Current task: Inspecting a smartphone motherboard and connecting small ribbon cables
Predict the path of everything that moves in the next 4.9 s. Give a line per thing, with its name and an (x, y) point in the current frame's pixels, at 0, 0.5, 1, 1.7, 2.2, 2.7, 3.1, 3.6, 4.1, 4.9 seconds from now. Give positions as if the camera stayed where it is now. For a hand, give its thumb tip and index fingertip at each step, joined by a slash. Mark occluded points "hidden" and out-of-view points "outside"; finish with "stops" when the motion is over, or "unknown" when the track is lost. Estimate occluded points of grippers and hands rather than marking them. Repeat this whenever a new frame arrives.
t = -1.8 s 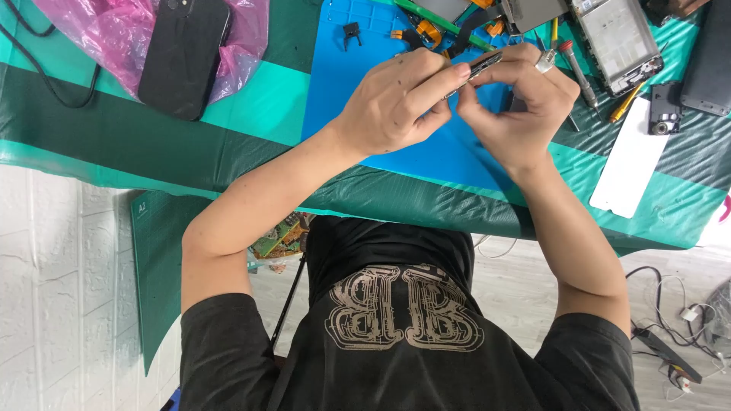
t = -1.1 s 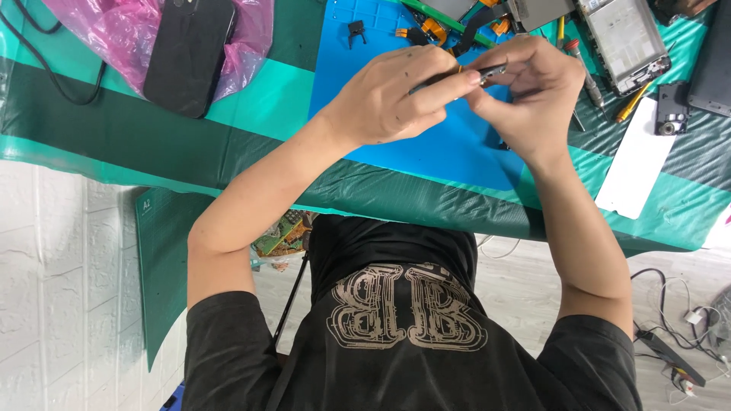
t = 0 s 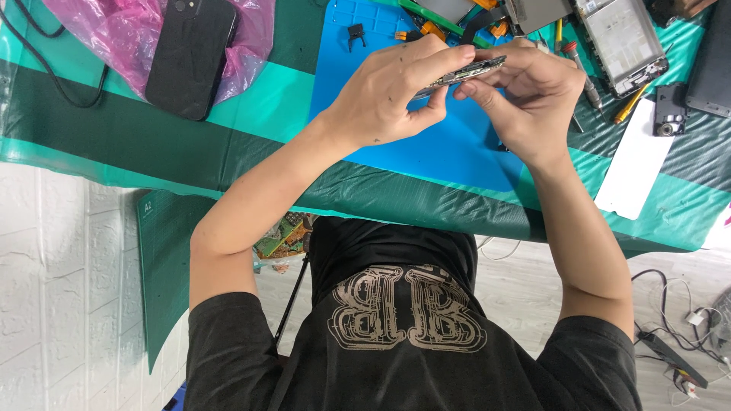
opened smartphone chassis with motherboard: (459, 75) (462, 74) (464, 78) (469, 81) (455, 71) (457, 78) (456, 76) (456, 75) (450, 80) (439, 72)
left hand: (446, 77)/(464, 56) (447, 77)/(464, 59) (448, 78)/(466, 63) (447, 75)/(468, 72) (457, 89)/(449, 47) (450, 110)/(455, 60) (455, 87)/(454, 77) (454, 83)/(448, 81) (458, 83)/(445, 78) (456, 74)/(440, 64)
right hand: (465, 81)/(475, 55) (466, 83)/(476, 56) (469, 85)/(477, 59) (469, 81)/(477, 65) (473, 84)/(492, 58) (479, 86)/(484, 81) (474, 86)/(478, 84) (474, 82)/(475, 82) (471, 82)/(475, 79) (465, 77)/(468, 74)

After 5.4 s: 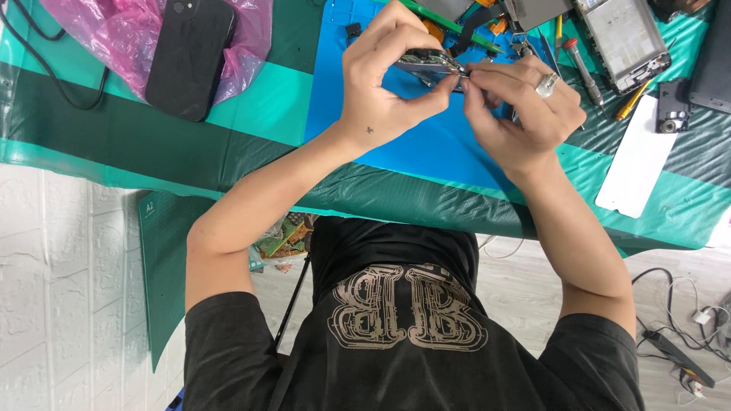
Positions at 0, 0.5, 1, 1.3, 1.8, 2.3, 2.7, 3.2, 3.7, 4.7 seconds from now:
left hand: (457, 73)/(441, 52) (457, 77)/(445, 66) (457, 76)/(447, 73) (457, 75)/(445, 71) (456, 71)/(440, 66) (456, 72)/(444, 66) (453, 68)/(436, 54) (457, 74)/(441, 62) (430, 46)/outside (447, 58)/(431, 22)
right hand: (467, 71)/(473, 80) (469, 72)/(472, 89) (472, 77)/(478, 92) (467, 75)/(476, 91) (469, 74)/(467, 71) (468, 75)/(469, 72) (464, 71)/(470, 67) (466, 80)/(473, 72) (466, 66)/(479, 56) (472, 62)/(469, 61)

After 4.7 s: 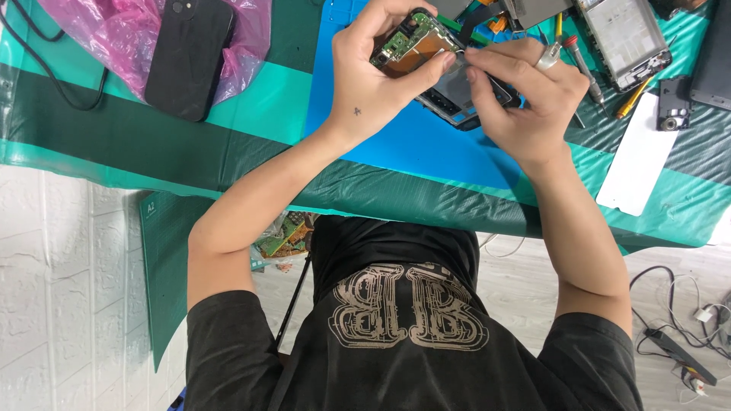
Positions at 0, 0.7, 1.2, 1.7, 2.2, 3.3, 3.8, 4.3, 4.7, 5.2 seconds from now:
opened smartphone chassis with motherboard: (443, 71) (436, 72) (439, 65) (434, 54) (437, 48) (400, 83) (375, 44) (352, 6) (405, 34) (420, 27)
black ribbon cable with orange connectors: hidden hidden hidden hidden hidden (471, 43) (434, 72) (475, 10) (485, 7) outside
left hand: (448, 55)/(431, 18) (446, 60)/(423, 32) (439, 50)/outside (421, 31)/outside (418, 28)/outside (411, 41)/(400, 4) unknown
right hand: (473, 59)/(470, 58) (469, 66)/(463, 71) (474, 58)/(475, 48) (497, 55)/(501, 12) (506, 52)/(509, 7) (508, 37)/(500, 37) (455, 76)/(462, 73) (483, 66)/(487, 52) (489, 61)/(504, 45) (569, 18)/(597, 31)

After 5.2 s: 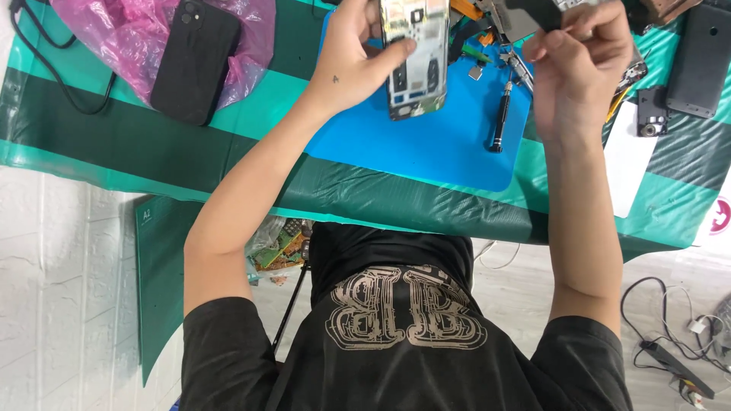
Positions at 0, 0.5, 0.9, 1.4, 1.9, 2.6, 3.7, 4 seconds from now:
opened smartphone chassis with motherboard: (415, 40) (413, 31) (420, 26) (419, 23) (441, 41) (434, 45) stops
black ribbon cable with orange connectors: (535, 11) (504, 66) (482, 36) (476, 43) (432, 66) (425, 67) (422, 108) (423, 111)
left hand: (413, 43)/outside (400, 24)/outside (413, 57)/outside (404, 41)/outside (422, 53)/outside (412, 55)/outside (417, 51)/outside (417, 51)/outside
right hand: (549, 32)/(575, 44) (481, 68)/(485, 65) (469, 71)/(481, 50) (480, 64)/(491, 39) (448, 85)/(441, 62) (446, 86)/(433, 70) (462, 75)/(436, 78) (450, 81)/(442, 84)

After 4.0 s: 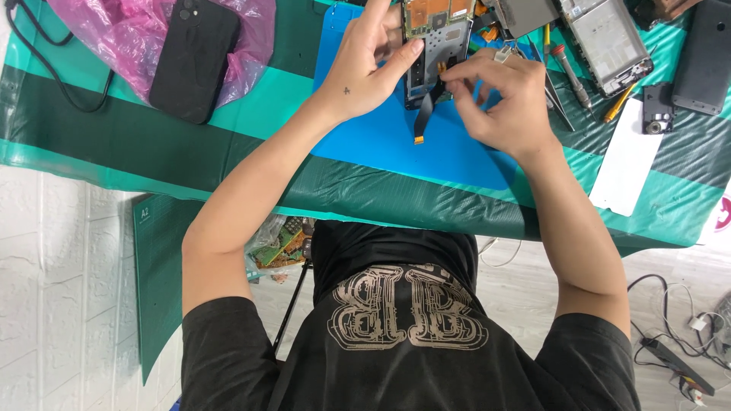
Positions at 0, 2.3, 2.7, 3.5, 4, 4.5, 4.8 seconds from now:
opened smartphone chassis with motherboard: (436, 40) hidden (420, 62) (429, 86) (430, 86) (430, 84) (423, 86)
black ribbon cable with orange connectors: (426, 107) (419, 107) (420, 133) stops
small black camera module: hidden hidden hidden (503, 49) (509, 46) (502, 46) (483, 62)
right hand: (453, 77)/(444, 80) (419, 96)/(416, 75) (475, 54)/(481, 42) (510, 45)/(508, 42) (508, 46)/(503, 30) (503, 47)/(507, 32) (484, 69)/(493, 63)

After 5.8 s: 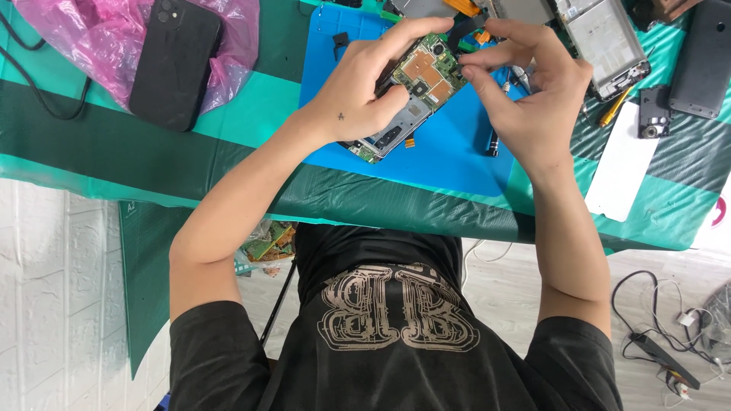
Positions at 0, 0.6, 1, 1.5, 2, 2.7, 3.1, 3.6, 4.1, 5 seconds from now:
opened smartphone chassis with motherboard: (409, 96) (408, 97) (409, 97) (409, 101) (409, 101) (411, 106) stops
small black camera module: (461, 69) (460, 68) (460, 72) (458, 76) (458, 75) (462, 79) (464, 84) stops
left hand: (408, 77)/(446, 29) (410, 79)/(446, 31) (411, 78)/(445, 30) (411, 81)/(448, 35) (410, 84)/(449, 36) (413, 89)/(452, 43) (414, 90)/(453, 43) (413, 92)/(455, 46) stops
right hand: (466, 60)/(490, 29) (471, 59)/(494, 21) (457, 66)/(475, 42) (460, 69)/(478, 32) (458, 68)/(473, 29) (462, 76)/(468, 30) (455, 90)/(471, 23) (455, 91)/(470, 30) (460, 103)/(468, 43) (458, 96)/(469, 45)

